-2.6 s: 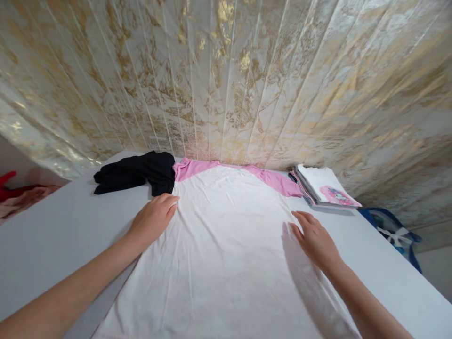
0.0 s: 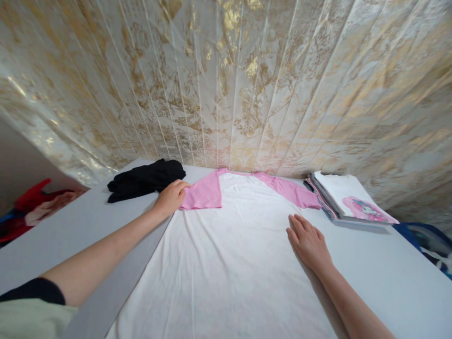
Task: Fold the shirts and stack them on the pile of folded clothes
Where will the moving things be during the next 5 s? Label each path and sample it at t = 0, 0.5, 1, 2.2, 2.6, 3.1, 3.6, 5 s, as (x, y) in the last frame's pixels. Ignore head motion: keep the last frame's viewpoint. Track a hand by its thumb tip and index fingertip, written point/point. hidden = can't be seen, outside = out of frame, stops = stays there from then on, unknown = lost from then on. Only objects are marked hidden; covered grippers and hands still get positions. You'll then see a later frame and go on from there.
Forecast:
left hand: (185, 190)/(193, 190) (219, 188)/(223, 190) (218, 181)/(222, 182) (209, 170)/(211, 171) (213, 170)/(216, 168) (212, 169)/(213, 168) (196, 184)/(194, 185) (222, 186)/(223, 187)

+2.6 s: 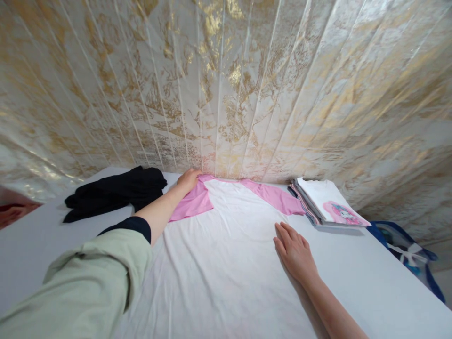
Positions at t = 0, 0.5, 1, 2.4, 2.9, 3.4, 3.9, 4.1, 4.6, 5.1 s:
left hand: (197, 179)/(201, 176) (196, 177)/(198, 176) (178, 195)/(176, 196) (206, 197)/(208, 198) (183, 189)/(180, 181) (175, 194)/(171, 188) stops
right hand: (278, 238)/(276, 225) (278, 238)/(276, 225) (278, 238)/(276, 226) (278, 238)/(276, 226) (278, 237)/(276, 225) (287, 228)/(284, 220) (292, 205)/(297, 203) unknown

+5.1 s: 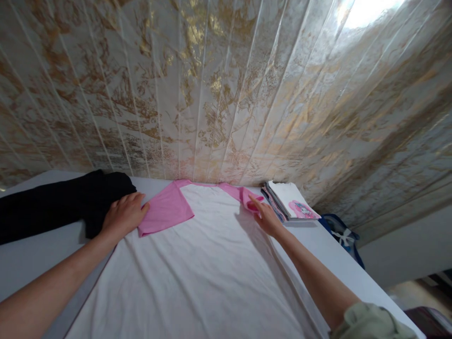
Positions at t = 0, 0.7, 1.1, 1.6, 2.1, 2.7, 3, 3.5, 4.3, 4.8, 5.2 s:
right hand: (257, 214)/(252, 196) (229, 210)/(228, 204) (240, 190)/(236, 193) (249, 204)/(245, 202) (246, 224)/(241, 224) (256, 214)/(255, 215) (261, 214)/(259, 211) (237, 192)/(236, 192) (231, 187)/(231, 187) (237, 185)/(235, 184) (255, 210)/(255, 211)

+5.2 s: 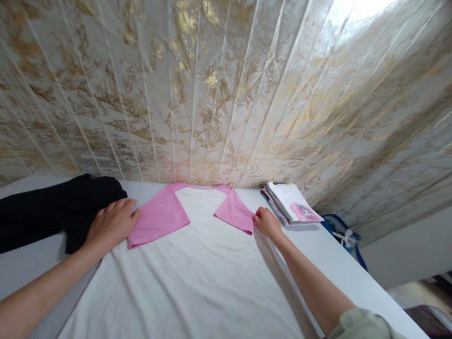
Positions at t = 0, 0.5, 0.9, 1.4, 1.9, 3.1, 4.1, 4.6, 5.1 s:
white T-shirt with pink sleeves: (192, 262) (193, 264) (194, 268) (194, 266) (195, 274) (197, 277) (194, 260) (193, 258) (194, 267)
left hand: (138, 210)/(135, 203) (137, 210)/(136, 204) (138, 203)/(137, 202) (171, 203)/(169, 192) (157, 228)/(154, 213) (148, 202)/(152, 202) (168, 183)/(171, 185) (162, 182)/(164, 181) (147, 199)/(143, 203)
right hand: (256, 214)/(256, 215) (242, 217)/(240, 207) (233, 223)/(233, 211) (232, 222)/(233, 210) (234, 221)/(234, 211) (258, 239)/(256, 230) stops

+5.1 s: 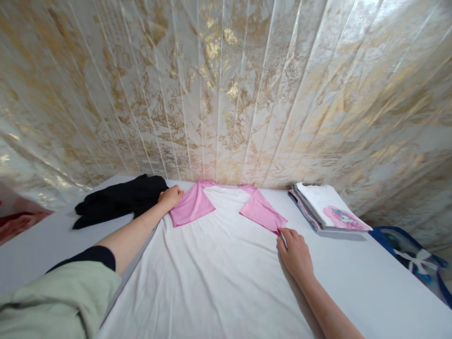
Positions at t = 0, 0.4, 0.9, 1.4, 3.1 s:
white T-shirt with pink sleeves: (220, 253) (219, 254) (219, 259) (218, 261) (219, 273)
left hand: (184, 193)/(180, 196) (179, 195)/(180, 196) (186, 217)/(186, 206) (163, 243)/(169, 233) outside
right hand: (282, 238)/(278, 229) (282, 238)/(278, 229) (282, 237)/(281, 227) (279, 251)/(271, 242) outside

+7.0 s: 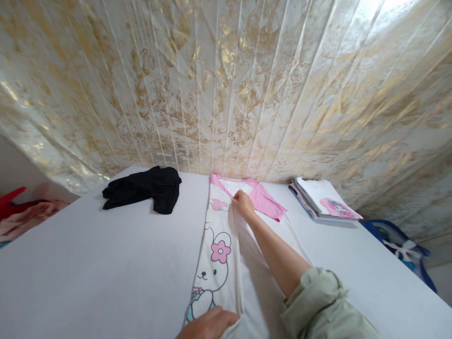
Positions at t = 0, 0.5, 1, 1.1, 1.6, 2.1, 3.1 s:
white T-shirt with pink sleeves: (244, 250) (244, 251) (243, 250) (243, 251) (243, 251) (242, 252) (253, 249)
right hand: (236, 200)/(235, 199) (235, 201)/(233, 199) (235, 202)/(233, 197) (235, 202)/(233, 197) (217, 204)/(213, 201) (201, 210)/(204, 197) (332, 306)/(334, 314)

